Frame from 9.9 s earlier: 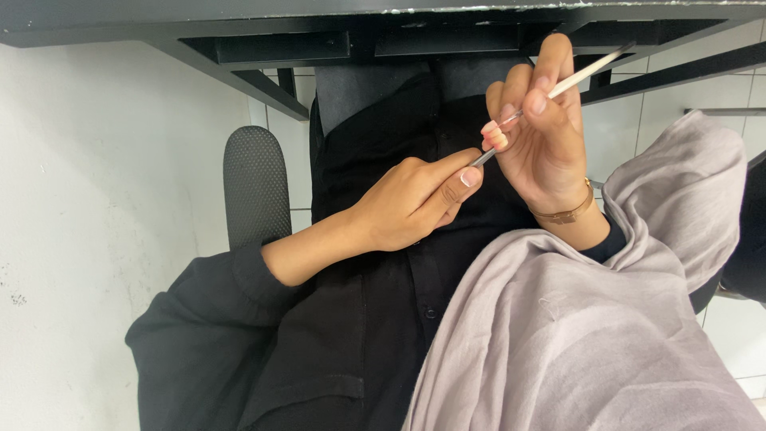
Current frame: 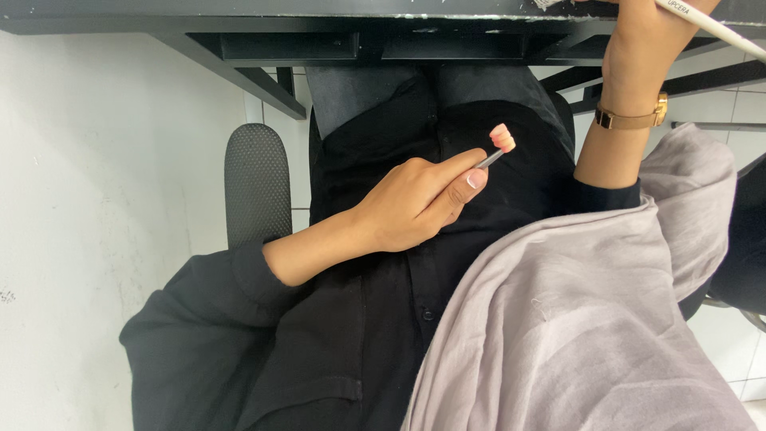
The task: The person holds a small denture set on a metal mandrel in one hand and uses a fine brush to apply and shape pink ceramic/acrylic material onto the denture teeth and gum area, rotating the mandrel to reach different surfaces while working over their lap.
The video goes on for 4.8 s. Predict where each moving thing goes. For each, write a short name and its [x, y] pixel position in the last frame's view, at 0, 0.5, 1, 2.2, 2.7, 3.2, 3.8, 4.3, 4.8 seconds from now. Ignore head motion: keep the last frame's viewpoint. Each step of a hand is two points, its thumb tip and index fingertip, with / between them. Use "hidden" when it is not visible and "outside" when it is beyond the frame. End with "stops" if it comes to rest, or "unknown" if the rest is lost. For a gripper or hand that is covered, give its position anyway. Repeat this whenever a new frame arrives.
small pink denture on metal mandrel: [503, 141] [502, 141] [500, 141] [500, 143] [498, 144] [496, 143] [488, 124] [472, 105] [466, 98]
fine white-handled brush: hidden hidden [684, 46] hidden hidden hidden [597, 100] [594, 158] [544, 188]
left hand: [479, 177]/[473, 193] [478, 176]/[473, 192] [476, 177]/[474, 191] [479, 178]/[467, 197] [478, 178]/[465, 198] [477, 178]/[464, 198] [469, 161]/[472, 177] [460, 143]/[456, 175] [455, 139]/[455, 167]

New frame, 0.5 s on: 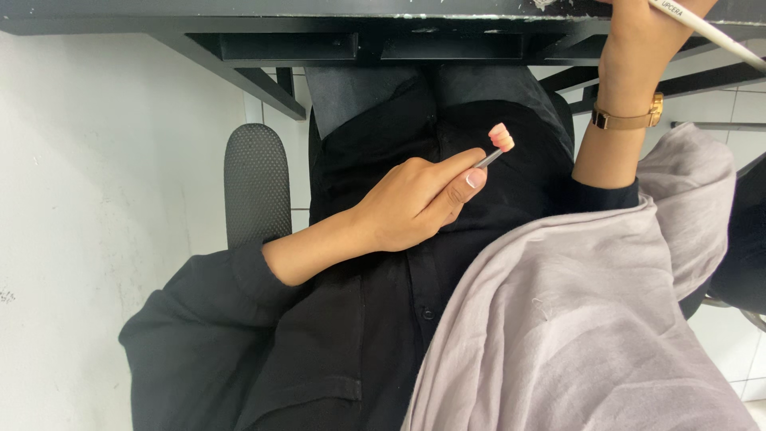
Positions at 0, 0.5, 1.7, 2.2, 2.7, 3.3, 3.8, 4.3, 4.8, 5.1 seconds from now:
small pink denture on metal mandrel: [502, 141] [500, 142] [500, 144] [498, 144] [496, 143] [488, 125] [472, 106] [466, 99] stops
fine white-handled brush: hidden [684, 46] hidden hidden hidden [597, 100] [594, 159] [544, 189] [539, 184] [547, 181]
left hand: [478, 176]/[473, 192] [476, 177]/[474, 191] [479, 179]/[467, 198] [478, 179]/[465, 199] [476, 179]/[464, 199] [469, 162]/[472, 177] [460, 144]/[456, 175] [455, 139]/[455, 168] [453, 137]/[464, 154] [452, 136]/[458, 159]

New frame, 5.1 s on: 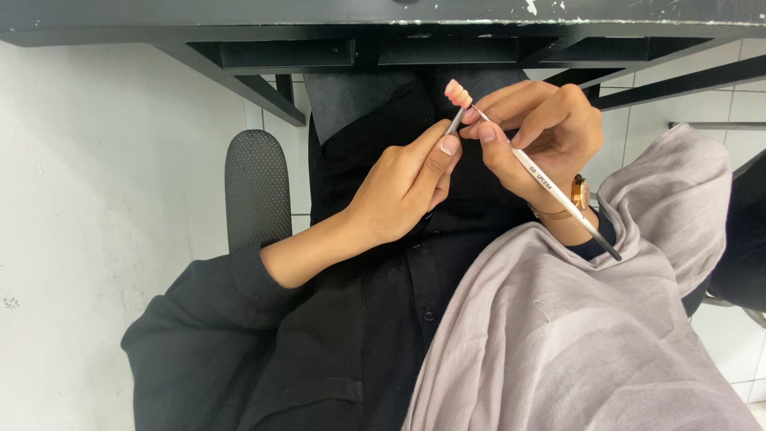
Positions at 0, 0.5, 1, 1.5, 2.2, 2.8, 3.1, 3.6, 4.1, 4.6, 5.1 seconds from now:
fine white-handled brush: [546, 182] [549, 182] [549, 178] [550, 179] [550, 178] [549, 176] [548, 171] [550, 178] [548, 174] [569, 153] [611, 135]
left hand: [451, 137]/[457, 160] [453, 140]/[460, 161] [454, 140]/[457, 164] [453, 140]/[460, 161] [453, 140]/[459, 159] [452, 141]/[461, 155] [453, 141]/[456, 163] [455, 141]/[464, 157] [455, 141]/[461, 160] [454, 141]/[452, 167] [451, 139]/[445, 172]
right hand: [481, 118]/[521, 129] [481, 119]/[522, 130] [484, 117]/[525, 127] [481, 117]/[522, 127] [482, 118]/[524, 128] [482, 116]/[521, 126] [486, 110]/[526, 120] [481, 118]/[523, 127] [482, 111]/[524, 121] [515, 92]/[554, 96] [557, 101]/[572, 103]

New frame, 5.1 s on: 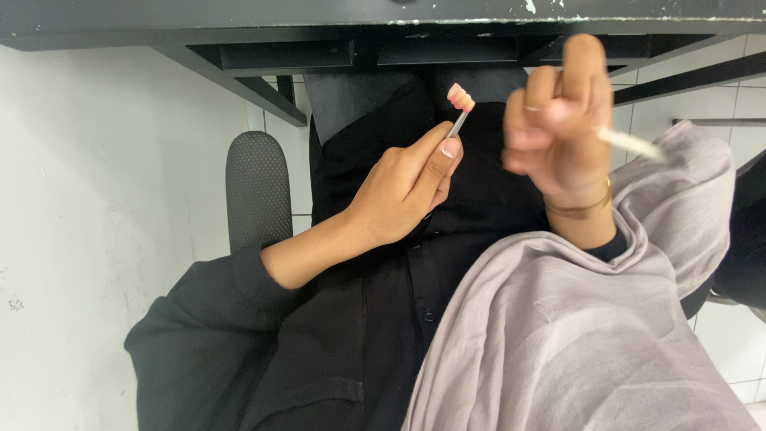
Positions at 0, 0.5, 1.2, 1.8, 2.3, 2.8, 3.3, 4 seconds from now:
fine white-handled brush: [610, 136] [562, 176] [559, 177] [561, 177] [565, 176] [566, 170] [573, 168] [578, 168]
right hand: [557, 103]/[572, 105] [489, 118]/[530, 125] [488, 117]/[528, 124] [488, 118]/[529, 126] [493, 114]/[534, 121] [502, 105]/[539, 112] [513, 108]/[539, 119] [520, 106]/[544, 116]

